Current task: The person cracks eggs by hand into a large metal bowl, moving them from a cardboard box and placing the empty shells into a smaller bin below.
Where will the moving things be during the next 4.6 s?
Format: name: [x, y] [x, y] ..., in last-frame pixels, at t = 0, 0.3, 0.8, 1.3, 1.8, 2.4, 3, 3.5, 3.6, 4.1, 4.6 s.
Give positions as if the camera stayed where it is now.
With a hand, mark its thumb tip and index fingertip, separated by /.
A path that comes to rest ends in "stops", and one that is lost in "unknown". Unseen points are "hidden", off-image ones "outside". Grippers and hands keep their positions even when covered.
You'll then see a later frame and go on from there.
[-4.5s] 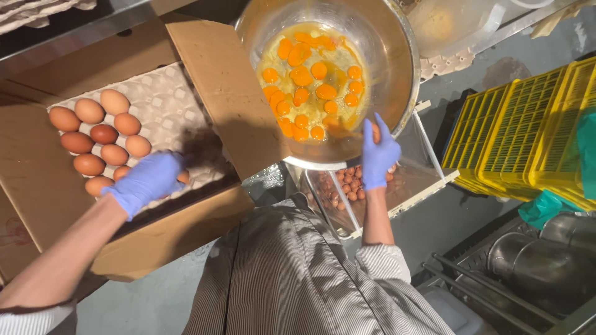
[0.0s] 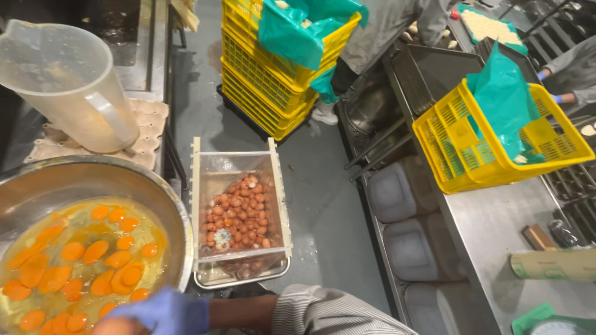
brown egg: [116, 328] [123, 275] [157, 273] [129, 253] [154, 228] hidden hidden hidden hidden hidden hidden
brown egg: hidden hidden hidden hidden outside [176, 274] [148, 244] hidden hidden hidden hidden
brown egg: hidden hidden hidden hidden outside outside outside outside [160, 296] [139, 252] hidden
right hand: outside/[117, 324] [118, 294]/[111, 279] [157, 284]/[167, 268] [119, 271]/[125, 262] [146, 237]/[145, 217] [161, 285]/[156, 273] [139, 255]/[138, 226] [158, 312]/[142, 264] [149, 300]/[144, 280] [128, 258]/[126, 231] [158, 288]/[147, 236]

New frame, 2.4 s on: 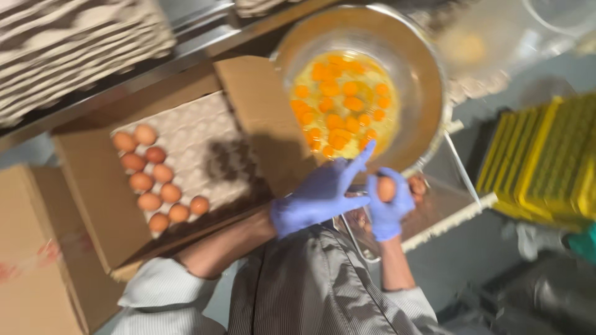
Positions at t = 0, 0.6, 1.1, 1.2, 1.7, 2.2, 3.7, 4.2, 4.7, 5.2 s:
brown egg: [386, 188] [393, 151] hidden hidden hidden hidden hidden hidden hidden hidden
brown egg: [199, 205] [203, 208] [349, 175] [378, 188] [386, 147] hidden hidden hidden hidden hidden
brown egg: [145, 134] [145, 134] [145, 134] [145, 134] [153, 134] [309, 145] hidden hidden hidden hidden
dark brown egg: [155, 154] [155, 154] [155, 154] [155, 154] [155, 154] [155, 154] [386, 184] [395, 151] hidden hidden
brown egg: [163, 173] [163, 173] [163, 173] [163, 173] [163, 173] [163, 173] [163, 173] [168, 174] [339, 177] [378, 171]
left hand: [359, 197]/[360, 144] [201, 211]/[204, 202] [342, 189]/[347, 145] [354, 193]/[353, 145] [154, 141]/[148, 132] [305, 150]/[307, 119] [253, 164]/[253, 130] [163, 182]/[164, 166] [332, 192]/[331, 169] [174, 200]/[177, 179]
right hand: [371, 179]/[382, 172] [383, 148]/[404, 135] [358, 189]/[399, 162] [365, 178]/[381, 168] [375, 141]/[396, 128] [374, 180]/[423, 154] [372, 175]/[386, 168] [385, 144]/[401, 133] [346, 190]/[370, 166] [370, 171]/[381, 165]

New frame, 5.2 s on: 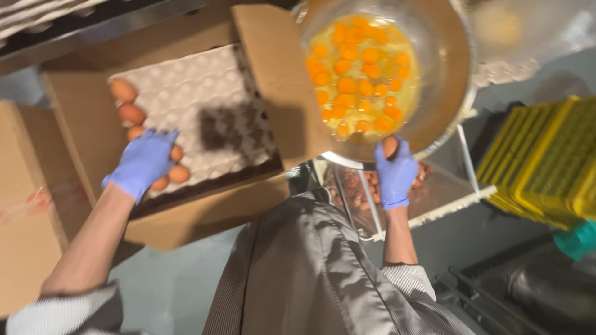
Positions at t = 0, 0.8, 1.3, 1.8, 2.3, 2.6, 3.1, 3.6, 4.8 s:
brown egg: [389, 146] [418, 124] [467, 175] hidden hidden hidden hidden hidden hidden
brown egg: [174, 153] [178, 130] [235, 114] [405, 161] [412, 128] [454, 170] hidden hidden hidden
brown egg: [179, 173] [179, 173] [179, 173] [182, 172] [184, 171] [210, 127] [391, 140] [411, 148] [425, 125]
left hand: [172, 155]/[177, 133] [174, 143]/[166, 102] [229, 129]/[205, 75] [287, 142]/[284, 100] [181, 176]/[176, 162] [210, 143]/[206, 119] [388, 157]/[400, 90] [188, 82]/[182, 72] [133, 100]/[115, 82]
right hand: [379, 146]/[392, 141] [407, 120]/[430, 111] [452, 165]/[494, 163] [392, 151]/[408, 146] [399, 122]/[415, 112] [445, 154]/[452, 147] [425, 164]/[481, 161] [402, 137]/[412, 133] [417, 113]/[425, 103]

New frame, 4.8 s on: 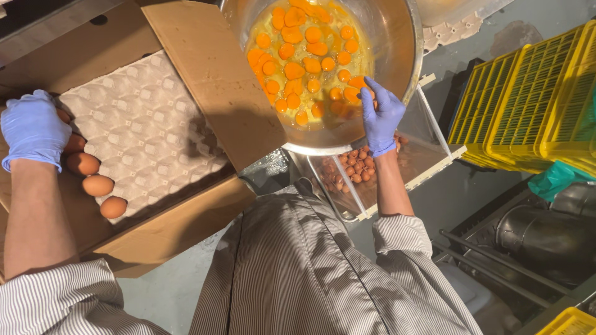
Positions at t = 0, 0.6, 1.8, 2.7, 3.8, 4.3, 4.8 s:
brown egg: [372, 99] hidden [328, 119] hidden hidden hidden hidden
brown egg: [61, 115] [110, 113] [208, 141] [214, 147] [371, 137] [367, 105] hidden
brown egg: [74, 143] [74, 143] [74, 143] [74, 143] hidden [81, 140] [270, 115]
left hand: [69, 126]/[43, 110] [130, 130]/[92, 104] [228, 149]/[188, 127] [232, 156]/[191, 128] [101, 126]/[84, 108] [83, 141]/[70, 137] [271, 131]/[265, 110]
right hand: [363, 88]/[368, 76] [400, 128]/[410, 122] [334, 128]/[339, 127] [364, 149]/[363, 144] [360, 133]/[373, 124] [356, 99]/[366, 89] [348, 137]/[398, 106]

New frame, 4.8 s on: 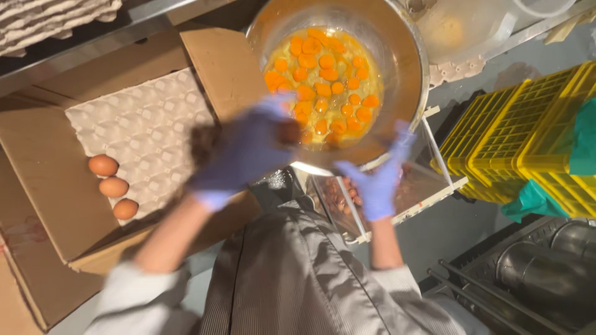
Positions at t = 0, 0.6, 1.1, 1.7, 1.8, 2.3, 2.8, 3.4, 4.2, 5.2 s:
brown egg: [287, 133] [366, 130] hidden hidden hidden hidden hidden hidden hidden hidden
brown egg: [102, 166] [114, 162] [309, 143] [363, 138] [374, 134] hidden hidden hidden hidden hidden
brown egg: [114, 187] [114, 187] [114, 187] [120, 186] [121, 186] [321, 148] [360, 140] hidden hidden hidden
brown egg: [126, 209] [126, 209] [126, 209] [126, 209] [126, 209] [126, 209] [129, 211] [317, 157] [357, 117] hidden
pulp egg tray: [151, 141] [151, 141] [151, 141] [151, 141] [151, 141] [151, 141] [151, 141] [151, 141] [158, 132] [73, 177]
left hand: [284, 147]/[280, 128] [115, 167]/[109, 163] [298, 147]/[303, 118] [124, 179]/[120, 170] [125, 183]/[121, 169] [314, 164]/[315, 128] [130, 208]/[127, 197] [310, 170]/[312, 118] [214, 152]/[226, 138] [102, 163]/[110, 132]
right hand: [354, 160]/[404, 135] [353, 127]/[371, 115] [332, 175]/[369, 141] [354, 136]/[370, 125] [364, 138]/[381, 126] [308, 163]/[335, 141] [351, 134]/[369, 123] [313, 170]/[339, 144] [351, 114]/[370, 99] [172, 172]/[175, 129]

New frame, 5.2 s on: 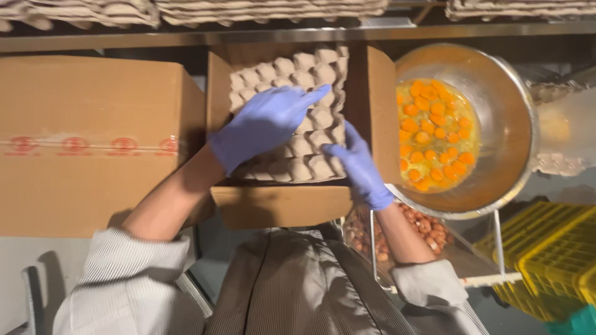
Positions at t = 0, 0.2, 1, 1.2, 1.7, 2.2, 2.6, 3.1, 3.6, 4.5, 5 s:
pulp egg tray: [289, 116] [280, 120] [441, 174] outside outside outside outside outside outside outside hidden
brown egg: hidden hidden hidden hidden hidden hidden hidden [424, 177] [472, 204] [477, 179] hidden
brown egg: hidden hidden hidden hidden hidden hidden hidden hidden hidden [342, 87] [473, 176]
left hand: [294, 117]/[320, 95] [228, 129]/[234, 100] [319, 240]/[312, 189] [438, 190]/[452, 136] outside [351, 98]/[341, 99] [327, 96]/[329, 90] [430, 184]/[455, 133] [363, 98]/[365, 95] [343, 90]/[345, 77] [481, 172]/[491, 137]
right hand: [321, 147]/[331, 115] [328, 128]/[322, 101] [538, 255]/[532, 216] outside outside outside [498, 195]/[496, 185] [401, 182]/[424, 170] [463, 195]/[469, 189] [472, 172]/[487, 171] [447, 184]/[488, 173]

